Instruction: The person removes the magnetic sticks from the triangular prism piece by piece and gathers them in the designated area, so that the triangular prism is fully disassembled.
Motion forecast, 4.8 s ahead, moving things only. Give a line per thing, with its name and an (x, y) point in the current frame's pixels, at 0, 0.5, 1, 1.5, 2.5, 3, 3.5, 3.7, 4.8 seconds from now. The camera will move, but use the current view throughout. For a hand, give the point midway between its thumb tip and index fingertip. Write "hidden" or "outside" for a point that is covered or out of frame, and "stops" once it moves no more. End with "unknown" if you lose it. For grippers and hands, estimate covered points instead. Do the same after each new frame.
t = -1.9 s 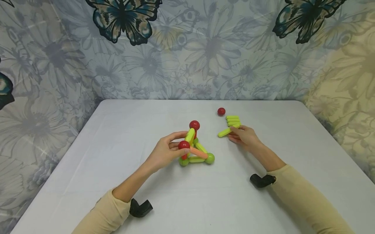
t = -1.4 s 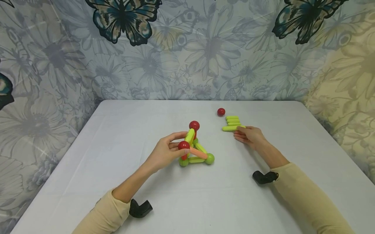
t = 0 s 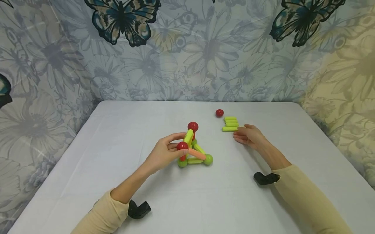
red magnetic ball: (193, 127) (193, 127) (193, 127) (193, 127) (193, 127) (193, 127) (196, 122) (200, 121) (231, 112)
right hand: (249, 125) (232, 115) (207, 121) (199, 125) (197, 128) (197, 128) (200, 123) (203, 121) (237, 108)

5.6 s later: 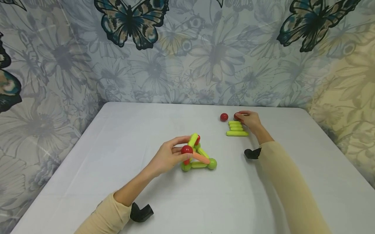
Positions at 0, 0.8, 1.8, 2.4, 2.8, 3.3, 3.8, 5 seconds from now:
short lime-green magnetic stick: (193, 140) (193, 140) (193, 140) (193, 140) (193, 140) (193, 140) (192, 139) (222, 118)
right hand: (243, 113) (238, 113) (250, 106) (255, 100) (250, 104) (216, 121) (200, 131) (229, 115)

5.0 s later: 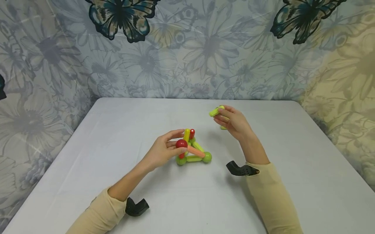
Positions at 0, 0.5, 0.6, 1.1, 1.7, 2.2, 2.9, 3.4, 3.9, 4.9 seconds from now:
short lime-green magnetic stick: (216, 111) (225, 117) (226, 120) (229, 129) (232, 131) stops
right hand: (224, 108) (235, 116) (237, 119) (241, 127) (241, 131) (242, 131) (243, 130) (231, 124) (208, 121) (195, 136)

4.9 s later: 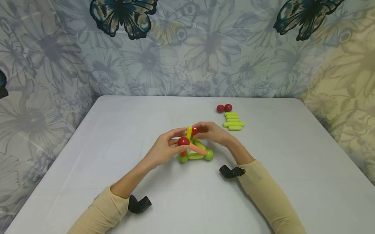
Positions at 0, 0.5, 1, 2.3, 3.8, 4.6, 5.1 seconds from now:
short red magnetic stick: (194, 132) (194, 129) (197, 122) (220, 119) (235, 132) stops
right hand: (198, 134) (197, 132) (200, 124) (227, 117) (244, 131) (247, 131) (251, 130)

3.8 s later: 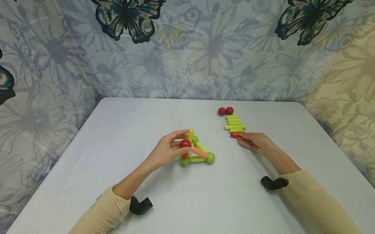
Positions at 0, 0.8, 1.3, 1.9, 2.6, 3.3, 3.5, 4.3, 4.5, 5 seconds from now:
long yellow magnetic stick: (190, 137) (190, 137) (190, 137) (190, 137) (190, 137) (190, 136) (190, 135) (199, 135) (204, 136) (217, 135)
right hand: (245, 134) (248, 134) (252, 133) (231, 131) (203, 151) (193, 140) (192, 138) (204, 131) (210, 130) (224, 129)

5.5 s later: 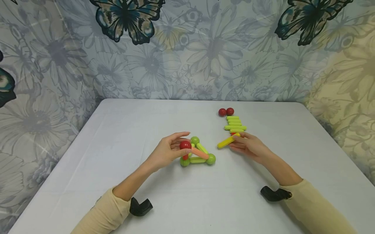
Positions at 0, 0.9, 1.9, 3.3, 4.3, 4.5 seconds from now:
long yellow magnetic stick: (229, 141) (238, 139) hidden (239, 139) stops
right hand: (239, 136) (251, 138) (227, 134) (193, 147) (189, 149) (190, 148)

